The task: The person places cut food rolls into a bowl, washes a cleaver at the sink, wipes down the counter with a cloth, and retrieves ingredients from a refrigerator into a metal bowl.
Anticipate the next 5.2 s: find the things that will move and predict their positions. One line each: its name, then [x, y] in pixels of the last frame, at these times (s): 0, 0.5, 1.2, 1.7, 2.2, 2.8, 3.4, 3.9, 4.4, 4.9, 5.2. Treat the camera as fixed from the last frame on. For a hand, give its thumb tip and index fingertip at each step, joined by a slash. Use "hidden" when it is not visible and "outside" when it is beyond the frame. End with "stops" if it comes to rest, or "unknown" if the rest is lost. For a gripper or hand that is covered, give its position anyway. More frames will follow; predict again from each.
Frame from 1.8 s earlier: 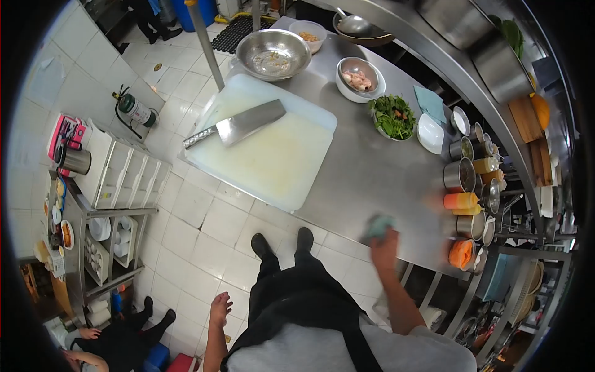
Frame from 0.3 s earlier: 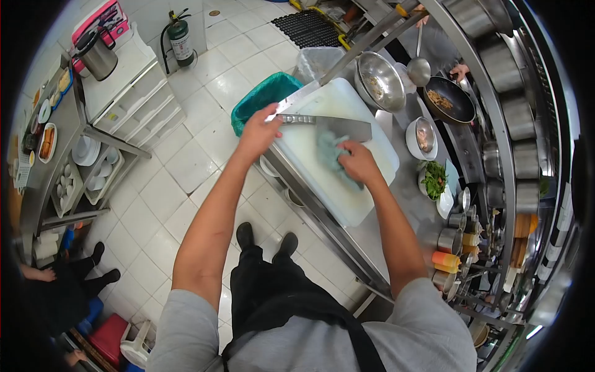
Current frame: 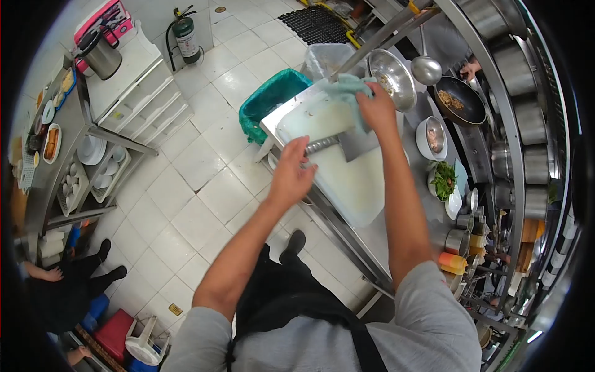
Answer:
teal wiping cloth: [350, 93] [312, 62] [262, 236] [376, 208] [402, 259] [419, 284] [428, 288] [426, 294] stops
clear plastic tub of fried garlic bits: [414, 79] [414, 79] [414, 79] [414, 79] [414, 79] [414, 79] [414, 79] [414, 79] [414, 79] [437, 79] [456, 147]
left hand: [315, 166]/[311, 140] [207, 277]/[204, 273] [208, 283]/[208, 282] [204, 269]/[203, 268] [226, 278]/[224, 271] [253, 298]/[249, 291] [274, 280]/[268, 278] [264, 238]/[261, 238] [242, 257]/[240, 258] [236, 244]/[235, 247] [246, 236]/[243, 237]
right hand: [361, 95]/[366, 87] [314, 60]/[316, 62] [284, 228]/[269, 217] [387, 219]/[400, 206] [405, 280]/[417, 272] [422, 305]/[431, 299] [437, 297]/[449, 293] [409, 236]/[412, 221] [429, 90]/[421, 97] [444, 93]/[441, 95] [468, 162]/[465, 167]

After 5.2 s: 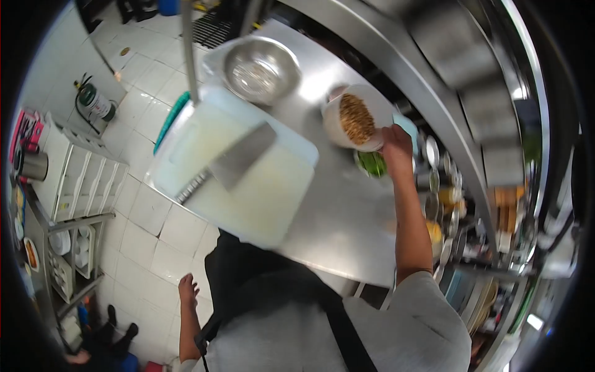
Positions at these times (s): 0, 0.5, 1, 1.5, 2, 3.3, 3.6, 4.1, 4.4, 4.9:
teal wiping cloth: [404, 270] [404, 270] [404, 270] [404, 270] [404, 270] [404, 270] [404, 260] [357, 320] [397, 308] [405, 288]
clear plastic tub of fried garlic bits: [357, 118] [395, 268] [401, 272] [399, 270] [395, 268] [433, 306] [453, 321] [425, 299] [408, 267] [411, 263]
left hand: [190, 275]/[191, 274] [234, 292]/[229, 289] [377, 278]/[379, 270] [392, 276]/[394, 270] [392, 273]/[388, 267] [435, 295]/[430, 296] [455, 313]/[451, 311] [431, 288]/[426, 287] [411, 262]/[403, 263] [340, 291]/[330, 294]
right hand: [386, 129]/[383, 136] [402, 273]/[400, 277] [408, 281]/[408, 275] [403, 277]/[400, 275] [397, 277]/[397, 274] [417, 291]/[423, 287] [408, 272]/[417, 266] [371, 307]/[371, 300] [407, 311]/[407, 308] [410, 290]/[413, 290]

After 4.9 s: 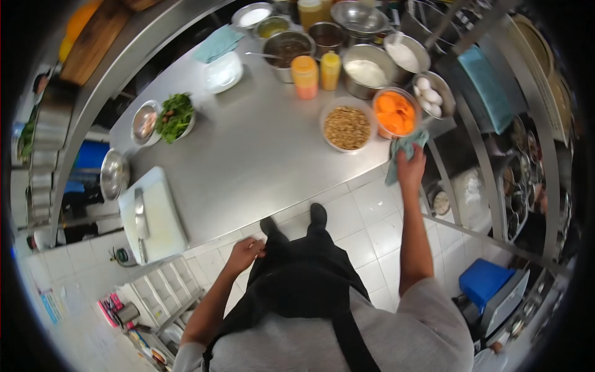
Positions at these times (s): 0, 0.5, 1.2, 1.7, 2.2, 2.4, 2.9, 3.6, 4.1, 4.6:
teal wiping cloth: [405, 151] [250, 171] [199, 266] [159, 295] [250, 197] [273, 192] [295, 175] [192, 202] stops
left hand: [262, 241]/[262, 248] [233, 319]/[236, 318] [205, 322]/[207, 316] [145, 290]/[151, 286] [206, 290]/[186, 270] [226, 275]/[213, 255] [303, 202]/[299, 174] [196, 212]/[190, 197] [342, 204]/[347, 182] [331, 191]/[339, 172]
right hand: [402, 152]/[415, 145] [251, 180]/[258, 160] [199, 271]/[193, 260] [154, 284]/[166, 278] [246, 207]/[258, 180] [278, 228]/[281, 204] [354, 246]/[361, 233] [345, 318]/[342, 323] [348, 199]/[352, 196] [372, 136]/[380, 127]

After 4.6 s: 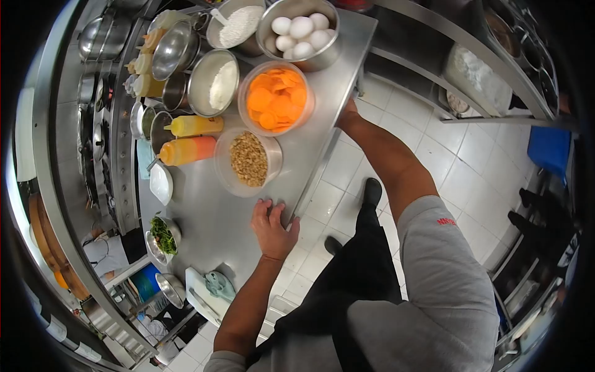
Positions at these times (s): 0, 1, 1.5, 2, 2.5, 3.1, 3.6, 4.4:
small metal bowl: hidden hidden [406, 223] [412, 312] [444, 292] [481, 290] [531, 252] hidden
left hand: [294, 220]/[281, 205] [292, 223]/[281, 208] [289, 233]/[278, 220] [290, 241]/[281, 228] [351, 261]/[347, 251] [428, 191]/[422, 192] [565, 176]/[562, 172] [572, 150]/[568, 149]
right hand: [326, 101]/[322, 88] [332, 75]/[321, 72] [410, 223]/[409, 224] [414, 311]/[415, 311] [446, 290]/[444, 292] [478, 294]/[476, 294] [497, 278]/[491, 283] unknown

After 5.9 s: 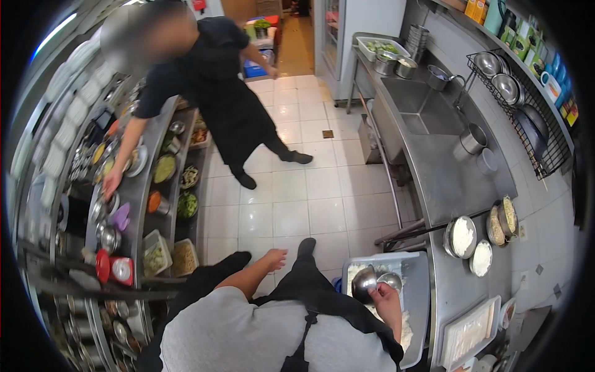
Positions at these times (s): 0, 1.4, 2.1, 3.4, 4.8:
small metal bowl: [364, 284] [354, 115] [342, 112] [294, 23] [274, 31]
glass refrigerator door: [331, 37] [331, 37] [331, 37] [331, 37] [344, 14]
left hand: [287, 251]/[286, 255] [274, 179]/[274, 177] [262, 88]/[261, 93] [261, 54]/[261, 59] [271, 31]/[272, 33]
right hand: [371, 290]/[370, 291] [356, 119]/[360, 124] [342, 111]/[348, 115] [294, 24]/[295, 25] [320, 19]/[325, 18]

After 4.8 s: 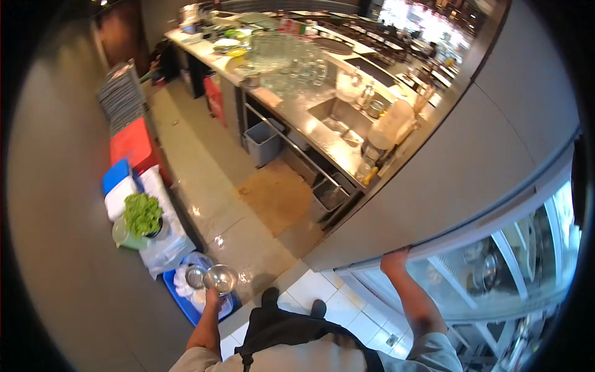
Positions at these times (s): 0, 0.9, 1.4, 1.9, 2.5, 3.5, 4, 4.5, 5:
small metal bowl: [220, 279] [223, 287] [249, 268] [246, 268] [245, 267] [258, 292] [262, 287] [249, 294] [267, 291]
glass refrigerator door: [474, 270] [452, 300] outside outside outside [484, 325] stops
left hand: [215, 286]/[220, 286] [221, 295]/[219, 292] [238, 267]/[238, 270] [236, 266]/[236, 266] [235, 268]/[234, 265] [252, 296]/[249, 288] [255, 292]/[252, 280] [239, 295]/[242, 289] [260, 291]/[257, 283]
right hand: [386, 255]/[390, 242] [342, 319]/[347, 316] [337, 355]/[354, 349] [333, 360]/[346, 355] [340, 340]/[332, 345] [431, 260]/[437, 255] [428, 258]/[434, 253] [423, 261]/[429, 257] [431, 271]/[437, 268]

